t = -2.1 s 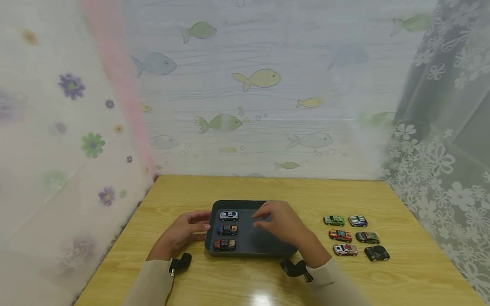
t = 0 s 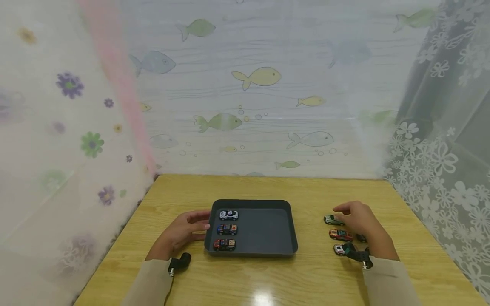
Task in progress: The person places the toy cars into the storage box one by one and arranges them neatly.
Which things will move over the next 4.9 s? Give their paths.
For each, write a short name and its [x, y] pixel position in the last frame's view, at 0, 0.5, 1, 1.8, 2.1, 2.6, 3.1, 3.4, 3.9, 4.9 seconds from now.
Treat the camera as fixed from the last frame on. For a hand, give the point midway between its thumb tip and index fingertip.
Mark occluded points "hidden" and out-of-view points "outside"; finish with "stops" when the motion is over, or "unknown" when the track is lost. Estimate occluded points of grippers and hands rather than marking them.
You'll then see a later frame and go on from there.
green toy car: [334, 220] [334, 220] [334, 220] [326, 214] [314, 206] [301, 204] [286, 204] [278, 203] [267, 205] [254, 212]
right hand: [332, 214] [332, 217] [333, 219] [325, 213] [315, 204] [300, 203] [286, 202] [278, 202] [266, 204] [252, 210]

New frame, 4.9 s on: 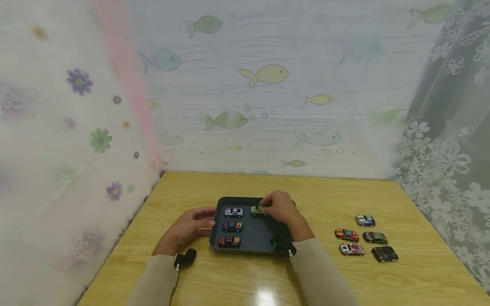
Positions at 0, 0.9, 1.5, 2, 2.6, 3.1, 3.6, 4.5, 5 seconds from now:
right hand: [258, 208] [256, 210] [255, 211] [256, 210] [271, 204] [287, 203] [299, 201] [335, 222] [340, 232]

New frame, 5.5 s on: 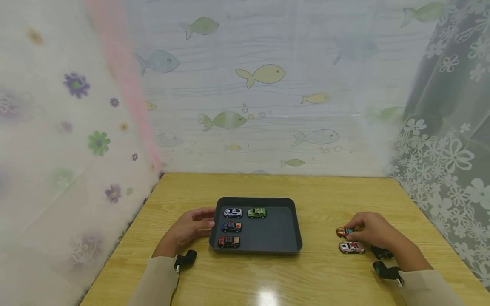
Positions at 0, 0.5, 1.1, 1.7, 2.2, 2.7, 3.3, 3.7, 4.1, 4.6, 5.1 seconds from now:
red and orange toy car: [347, 232] [346, 232] [339, 231] [330, 229] [321, 229] [321, 225] [308, 215] [294, 208] [281, 203] [267, 207] [260, 212]
right hand: [341, 235] [341, 234] [333, 233] [324, 231] [316, 230] [317, 225] [306, 216] [292, 209] [279, 203] [265, 209] [258, 213]

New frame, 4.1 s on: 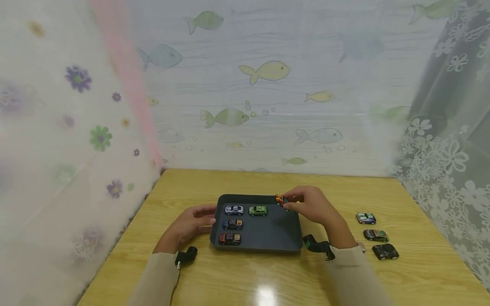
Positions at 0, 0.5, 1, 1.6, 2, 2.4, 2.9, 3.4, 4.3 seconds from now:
red and orange toy car: [283, 201] [269, 205] [261, 210] [258, 219] [258, 222] stops
right hand: [281, 202] [267, 207] [259, 211] [255, 217] [255, 221] [255, 221] [255, 221] [255, 220] [288, 219]

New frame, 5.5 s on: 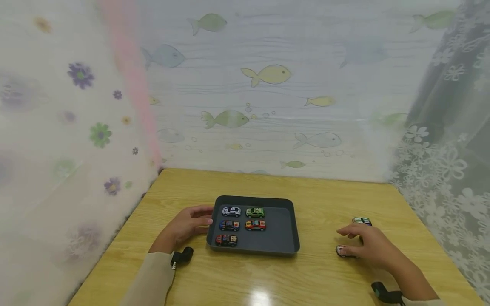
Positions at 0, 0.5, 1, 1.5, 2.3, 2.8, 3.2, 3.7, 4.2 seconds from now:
white and red toy car: [345, 251] [348, 251] [346, 250] [336, 240] [313, 229] [301, 224] [293, 222] [284, 221] [276, 221]
right hand: [335, 241] [339, 249] [340, 251] [331, 242] [311, 231] [300, 226] [291, 224] [282, 223] [274, 223]

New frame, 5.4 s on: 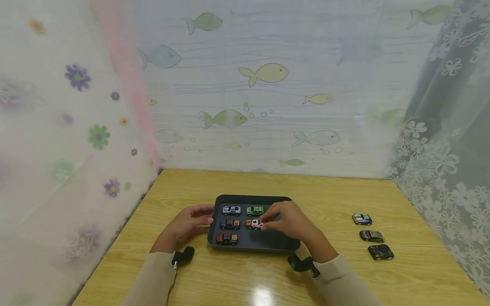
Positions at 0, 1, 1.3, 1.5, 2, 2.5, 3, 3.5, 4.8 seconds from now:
white and red toy car: [260, 224] [254, 236] stops
right hand: [258, 224] [251, 235] [251, 236] [251, 236] [251, 236] [252, 236] [262, 227] [291, 212] [360, 213]

